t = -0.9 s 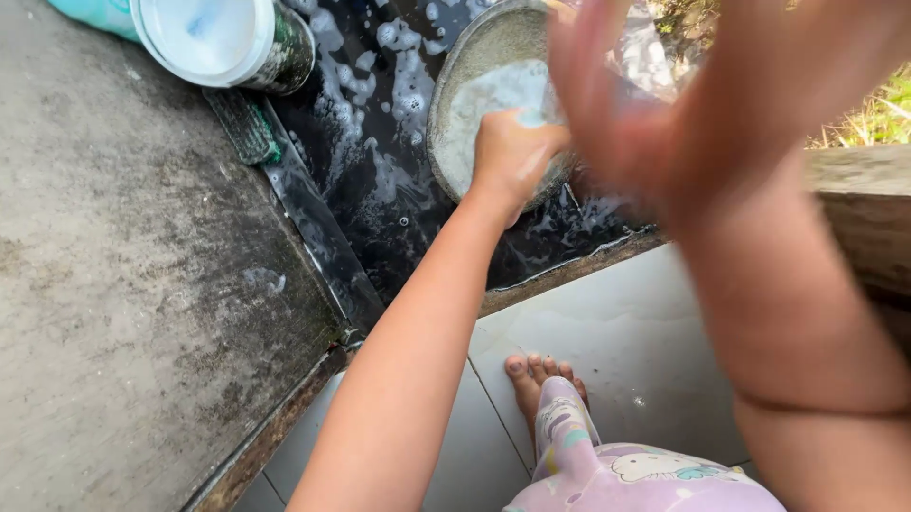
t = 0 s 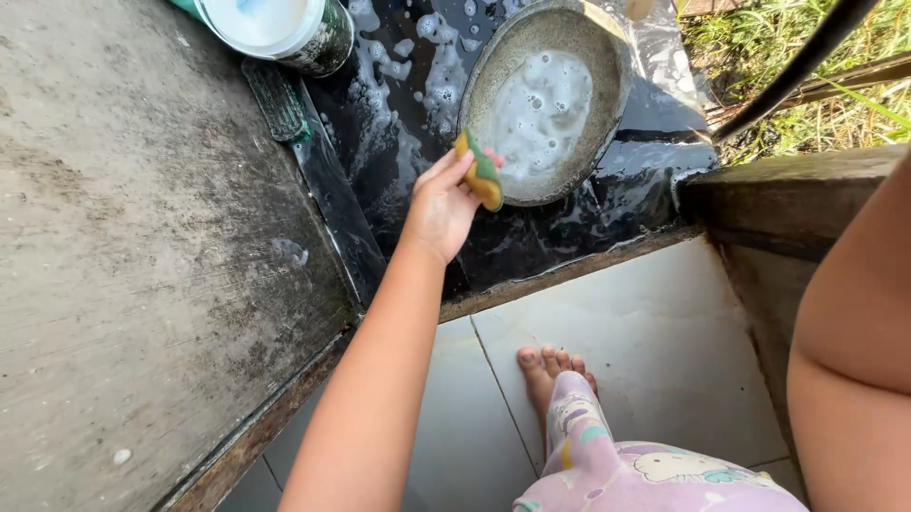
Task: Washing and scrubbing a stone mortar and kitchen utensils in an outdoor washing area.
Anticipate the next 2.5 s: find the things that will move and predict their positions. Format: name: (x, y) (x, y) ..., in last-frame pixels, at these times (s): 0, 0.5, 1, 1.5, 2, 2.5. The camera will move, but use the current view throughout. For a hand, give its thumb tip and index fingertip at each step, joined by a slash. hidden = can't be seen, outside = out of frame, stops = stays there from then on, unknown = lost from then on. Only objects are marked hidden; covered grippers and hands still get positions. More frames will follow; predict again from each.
grey stone mortar: (545, 102) (545, 102) (545, 102) (545, 102) (561, 109) (567, 114)
green and yellow sponge: (480, 171) (519, 174) (538, 165) hidden hidden hidden
left hand: (466, 157)/(479, 134) (515, 124)/(545, 128) (539, 103)/(538, 150) (693, 39)/(691, 44) (635, 63)/(612, 103) (447, 199)/(442, 241)
right hand: (542, 123)/(546, 83) (639, 48)/(632, 32) (629, 53)/(610, 60) (644, 120)/(648, 114) (565, 171)/(577, 175) (605, 139)/(596, 138)

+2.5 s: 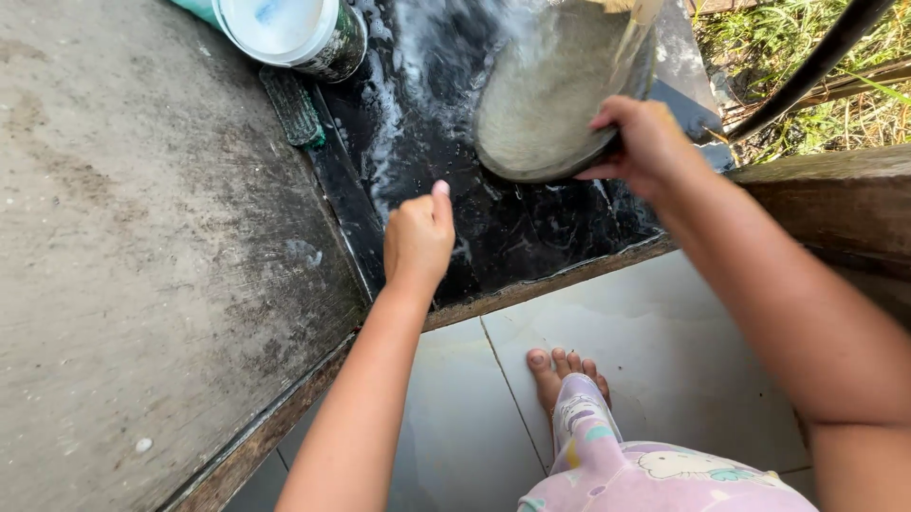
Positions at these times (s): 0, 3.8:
grey stone mortar: (559, 92) (256, 162)
left hand: (443, 179)/(439, 223) (240, 179)/(177, 144)

